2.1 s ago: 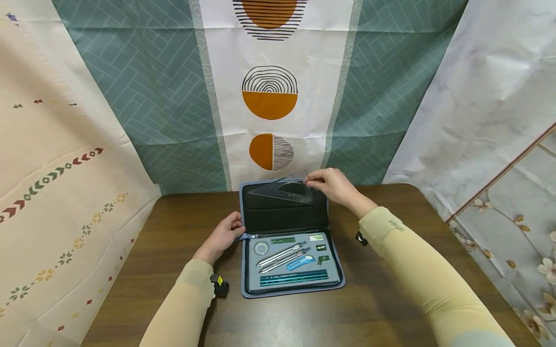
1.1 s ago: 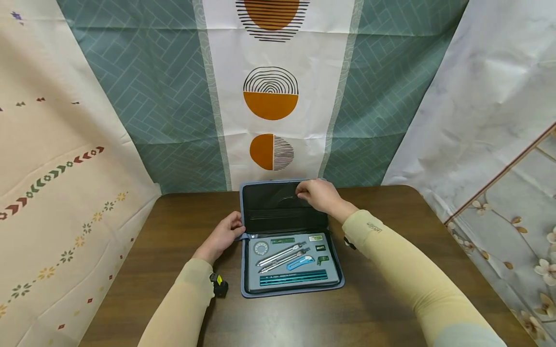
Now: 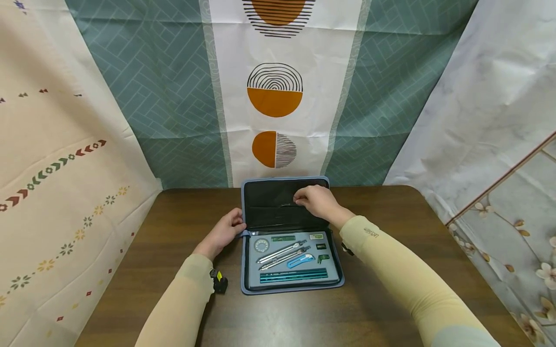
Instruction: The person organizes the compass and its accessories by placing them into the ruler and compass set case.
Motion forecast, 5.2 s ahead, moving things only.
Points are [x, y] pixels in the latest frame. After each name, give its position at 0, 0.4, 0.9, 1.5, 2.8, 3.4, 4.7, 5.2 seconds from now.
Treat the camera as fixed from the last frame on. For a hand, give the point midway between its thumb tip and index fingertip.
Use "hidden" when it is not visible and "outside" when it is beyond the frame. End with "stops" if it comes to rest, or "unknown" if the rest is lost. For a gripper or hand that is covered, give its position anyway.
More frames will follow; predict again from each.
blue zippered compass set case: [289, 237] [288, 236] [290, 239] [292, 251] [294, 260] stops
left hand: [243, 222] [243, 222] [243, 218] [243, 224] [287, 287] [291, 285] [289, 279] [288, 281]
right hand: [293, 202] [295, 204] [317, 219] [342, 243] [339, 261] [338, 259] [335, 233] [339, 238]

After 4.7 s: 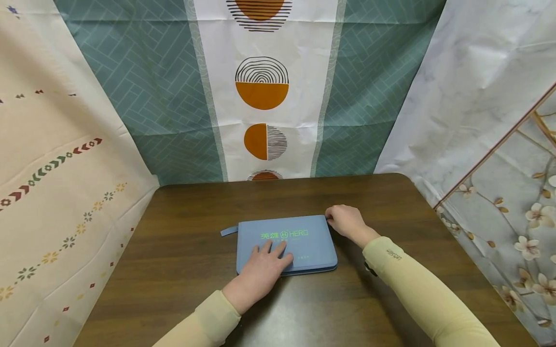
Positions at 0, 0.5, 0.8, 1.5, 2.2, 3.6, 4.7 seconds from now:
right hand: [326, 221] [329, 225] [330, 225] [341, 249] [342, 273] [332, 222] [318, 249]

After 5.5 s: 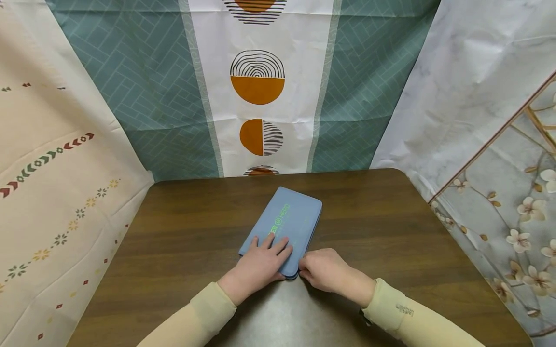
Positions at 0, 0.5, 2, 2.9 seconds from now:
left hand: [286, 263] [292, 261] [274, 256] [273, 255]
right hand: [304, 276] [311, 272] [327, 262] [284, 275]

